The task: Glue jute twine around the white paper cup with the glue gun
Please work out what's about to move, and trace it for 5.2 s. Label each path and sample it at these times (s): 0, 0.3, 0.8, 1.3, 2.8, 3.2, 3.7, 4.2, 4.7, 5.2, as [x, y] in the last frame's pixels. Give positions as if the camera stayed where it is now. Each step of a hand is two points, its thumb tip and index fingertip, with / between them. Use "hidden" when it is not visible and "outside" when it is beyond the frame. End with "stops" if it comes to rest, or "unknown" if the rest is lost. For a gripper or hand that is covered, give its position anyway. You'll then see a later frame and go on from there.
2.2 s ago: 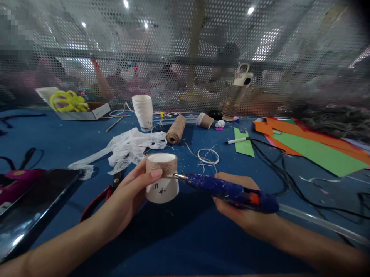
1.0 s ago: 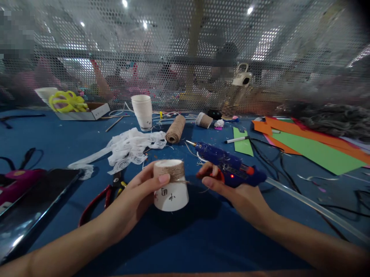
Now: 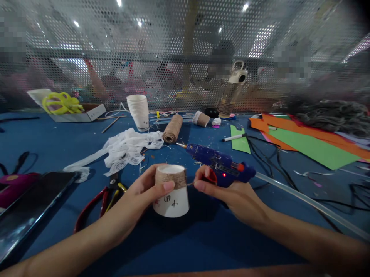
white paper cup wrapped with twine: [171, 192] [173, 193] [175, 194] [176, 196] [171, 190] [165, 181] [161, 182] stops
blue hot glue gun: [220, 165] [217, 165] [216, 165] [216, 166] [218, 169] [229, 179] [235, 185] [235, 187] [235, 191] [235, 191]
strand of jute twine: [190, 185] [191, 186] [192, 187] [192, 186] [189, 186] [187, 182] [186, 150] stops
left hand: [177, 178]/[176, 172] [177, 180]/[174, 172] [179, 182]/[175, 172] [181, 185]/[177, 174] [178, 176]/[179, 167] [167, 167]/[169, 161] [159, 169]/[165, 157] [158, 167]/[165, 157] [163, 171]/[164, 160] [164, 175]/[162, 159]
right hand: [194, 183]/[204, 185] [193, 185]/[200, 183] [193, 186]/[200, 183] [193, 187]/[201, 183] [193, 186]/[201, 186] [200, 189]/[204, 191] [209, 190]/[218, 198] [209, 189]/[223, 199] [215, 193]/[227, 202] [216, 194]/[227, 201]

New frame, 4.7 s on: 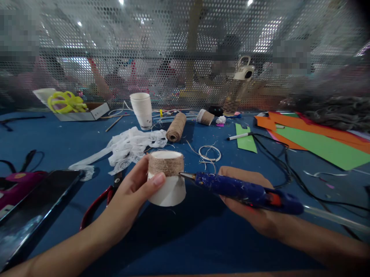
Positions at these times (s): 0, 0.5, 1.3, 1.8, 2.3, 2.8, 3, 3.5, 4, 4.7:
white paper cup wrapped with twine: [166, 179] [166, 179] [163, 177] [167, 180] [176, 186] [175, 185] [175, 187] [175, 188] [177, 191] [180, 195]
blue hot glue gun: [243, 192] [243, 192] [241, 190] [238, 179] [228, 183] [231, 180] [231, 175] [228, 168] [227, 169] [224, 169]
strand of jute twine: [191, 148] [191, 148] [191, 148] [191, 148] [195, 184] [196, 185] [197, 183] [196, 184] [196, 184] [197, 187]
left hand: [168, 170]/[169, 159] [170, 175]/[167, 158] [167, 175]/[166, 154] [172, 176]/[173, 159] [183, 180]/[181, 166] [184, 179]/[173, 156] [185, 182]/[174, 162] [186, 183]/[174, 165] [187, 189]/[171, 174] [191, 194]/[174, 177]
right hand: [221, 193]/[234, 203] [223, 194]/[235, 202] [221, 189]/[234, 199] [216, 180]/[228, 189] [198, 195]/[203, 184] [199, 188]/[208, 186] [201, 185]/[207, 186] [202, 181]/[215, 189] [201, 181]/[214, 186] [201, 184]/[208, 186]

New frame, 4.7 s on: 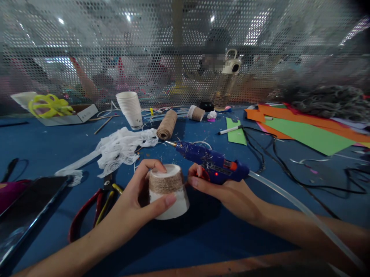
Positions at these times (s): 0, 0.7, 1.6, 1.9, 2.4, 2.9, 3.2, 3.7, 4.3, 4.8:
white paper cup wrapped with twine: [168, 192] [170, 194] [170, 195] [169, 197] [168, 190] [166, 189] [160, 188] [153, 183] stops
blue hot glue gun: [212, 163] [211, 164] [209, 165] [210, 166] [209, 167] [215, 167] [221, 171] [233, 182] [231, 185] [230, 188]
strand of jute twine: [186, 183] [186, 183] [186, 184] [185, 185] [185, 185] [186, 186] [184, 186] [181, 144] stops
left hand: [178, 190]/[163, 176] [176, 197]/[164, 179] [177, 197]/[168, 177] [178, 195]/[170, 170] [174, 188]/[165, 160] [170, 184]/[166, 161] [167, 183]/[162, 158] [158, 181]/[154, 148] [151, 177]/[156, 152] [152, 179]/[155, 152]
right hand: [190, 180]/[197, 181] [189, 180]/[198, 183] [188, 183]/[196, 184] [189, 184]/[197, 184] [188, 185]/[193, 184] [189, 180]/[197, 185] [196, 179]/[198, 187] [203, 187]/[214, 193] [207, 189]/[219, 197] [209, 190]/[222, 196]

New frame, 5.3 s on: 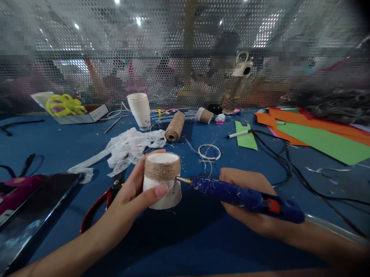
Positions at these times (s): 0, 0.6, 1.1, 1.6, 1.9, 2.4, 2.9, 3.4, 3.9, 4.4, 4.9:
white paper cup wrapped with twine: [162, 182] [163, 181] [160, 182] [161, 182] [160, 182] [168, 184] [175, 188] [176, 191] [177, 194] [178, 197] [180, 197]
blue hot glue gun: [242, 198] [241, 200] [239, 196] [240, 198] [240, 195] [241, 169] [231, 178] [235, 173] [234, 170] [231, 170] [230, 170]
strand of jute twine: [191, 146] [191, 146] [191, 146] [191, 146] [191, 146] [197, 184] [194, 185] [196, 183] [197, 186] stops
left hand: [162, 180]/[163, 155] [163, 179]/[164, 156] [162, 177]/[162, 151] [162, 178]/[163, 152] [158, 175]/[160, 149] [168, 174]/[167, 155] [180, 180]/[173, 161] [183, 184]/[170, 168] [183, 190]/[171, 174] [184, 193]/[173, 174] [187, 195]/[175, 176]
right hand: [221, 198]/[238, 204] [221, 200]/[239, 206] [220, 198]/[239, 204] [222, 200]/[239, 206] [220, 196]/[238, 204] [213, 178]/[221, 184] [199, 195]/[202, 182] [201, 184]/[214, 191] [202, 182]/[215, 189] [201, 184]/[213, 195] [200, 186]/[212, 194]

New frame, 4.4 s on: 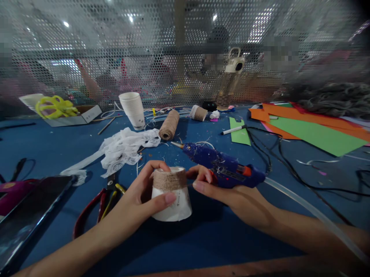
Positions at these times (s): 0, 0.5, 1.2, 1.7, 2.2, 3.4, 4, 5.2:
white paper cup wrapped with twine: [171, 195] [172, 195] [173, 197] [174, 197] [173, 197] [169, 193] [161, 179] [154, 180]
blue hot glue gun: [222, 166] [221, 166] [220, 167] [219, 168] [219, 171] [220, 172] [223, 183] [233, 191]
strand of jute twine: [190, 184] [190, 185] [191, 185] [191, 184] [190, 183] [187, 182] [184, 183] [176, 160]
left hand: [176, 190]/[166, 173] [178, 193]/[167, 175] [178, 195]/[169, 177] [180, 195]/[170, 177] [179, 198]/[175, 167] [177, 191]/[172, 161] [169, 177]/[161, 157] [157, 182]/[154, 151]
right hand: [193, 182]/[205, 191] [192, 183]/[204, 190] [192, 185]/[206, 188] [192, 185]/[200, 186] [191, 185]/[203, 189] [193, 184]/[207, 191] [195, 192]/[195, 186] [212, 193]/[225, 199]

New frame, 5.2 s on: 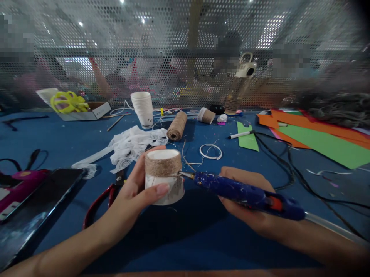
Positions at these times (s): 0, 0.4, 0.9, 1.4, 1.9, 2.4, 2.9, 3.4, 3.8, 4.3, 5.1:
white paper cup wrapped with twine: [164, 178] [165, 176] [164, 175] [163, 175] [164, 175] [163, 176] [163, 176] [163, 175] [167, 177] [169, 178] [172, 185]
blue hot glue gun: [243, 195] [237, 197] [238, 197] [237, 196] [238, 200] [239, 196] [238, 195] [243, 194] [229, 160] [218, 166] [221, 165]
strand of jute twine: [186, 160] [186, 160] [186, 160] [186, 160] [186, 160] [186, 160] [186, 160] [186, 160] [189, 167] [187, 178] [190, 179]
left hand: [168, 180]/[164, 150] [173, 176]/[164, 150] [173, 175]/[161, 148] [172, 176]/[160, 149] [171, 176]/[160, 148] [168, 175]/[161, 148] [168, 177]/[165, 149] [168, 174]/[166, 149] [173, 174]/[170, 155] [174, 174]/[169, 156] [181, 183]/[169, 164]
right hand: [220, 195]/[234, 202] [218, 197]/[234, 203] [218, 197]/[235, 203] [218, 195]/[236, 203] [216, 198]/[237, 204] [221, 194]/[237, 204] [220, 194]/[236, 204] [222, 193]/[236, 202] [200, 171]/[210, 177] [189, 182]/[199, 179] [193, 180]/[205, 184]

